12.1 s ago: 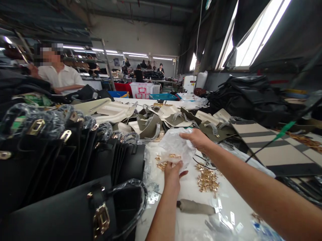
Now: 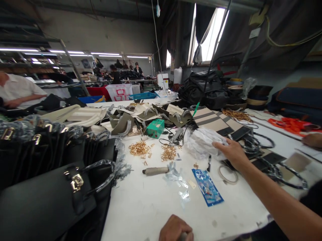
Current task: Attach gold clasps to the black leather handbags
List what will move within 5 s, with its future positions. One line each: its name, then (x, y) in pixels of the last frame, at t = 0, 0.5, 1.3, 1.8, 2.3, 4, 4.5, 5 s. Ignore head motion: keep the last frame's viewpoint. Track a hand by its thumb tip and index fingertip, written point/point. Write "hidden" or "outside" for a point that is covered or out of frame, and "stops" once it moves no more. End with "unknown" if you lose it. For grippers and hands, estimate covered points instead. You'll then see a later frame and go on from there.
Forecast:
small gold clasp: (196, 165) (196, 165) (196, 165) (186, 166) (160, 177) (143, 201) (144, 206) (144, 205)
left hand: (194, 231)/(192, 240) (187, 216)/(187, 216) (188, 223)/(190, 225) (185, 223)/(188, 222) (160, 181)/(161, 173) (145, 203)/(142, 202) (145, 207)/(144, 206) (144, 206)/(144, 205)
right hand: (213, 143)/(214, 141) (215, 149)/(214, 144) (198, 160)/(196, 158) (186, 168)/(184, 167) (161, 174)/(158, 180) unknown

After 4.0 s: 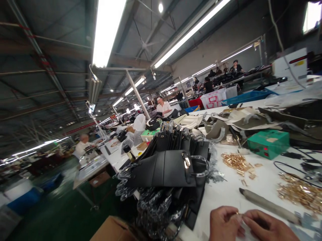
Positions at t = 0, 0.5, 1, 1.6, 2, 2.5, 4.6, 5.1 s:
small gold clasp: (238, 215) (240, 218) (239, 216) (241, 218) (239, 217) (240, 209) (247, 200) (246, 203)
left hand: (241, 216)/(238, 213) (241, 216)/(240, 217) (240, 215)/(239, 216) (247, 224)/(241, 219) (249, 227)/(242, 219) (241, 214)/(237, 206) unknown

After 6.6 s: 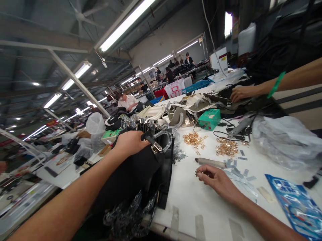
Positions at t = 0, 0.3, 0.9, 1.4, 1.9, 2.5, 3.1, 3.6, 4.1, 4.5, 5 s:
small gold clasp: (196, 173) (189, 167) hidden (287, 208) (257, 188) (251, 188) (247, 188) (248, 184) (247, 185) (248, 187) (251, 190)
black leather handbag: (132, 171) (140, 173) outside outside (243, 232) (237, 214) (236, 216) (237, 215) (240, 215) (241, 216) (242, 219)
left hand: (151, 139)/(142, 142) (156, 136)/(152, 135) (195, 143)/(190, 133) (217, 178)/(247, 190) (218, 174)/(244, 186) (222, 173)/(241, 183) (224, 175)/(241, 182) (222, 173)/(241, 184) (222, 172)/(242, 185) (223, 173)/(240, 185) (225, 175)/(241, 185)
right hand: (199, 174)/(198, 175) (194, 172)/(191, 168) unknown

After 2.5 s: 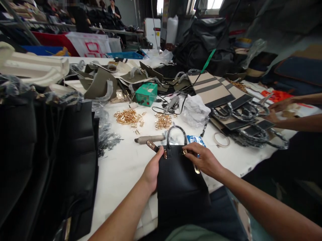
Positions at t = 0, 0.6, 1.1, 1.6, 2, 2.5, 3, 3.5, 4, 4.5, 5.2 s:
small gold clasp: (185, 152) (182, 154) (182, 150) (182, 151) (181, 152) (183, 154) (183, 155) (179, 155) stops
right hand: (186, 154)/(182, 150) (184, 155)/(180, 153) (184, 153)/(181, 151) (184, 154)/(180, 154) (184, 155)/(183, 156) (186, 155)/(186, 157) (184, 158)/(183, 159) (181, 158)/(181, 157) stops

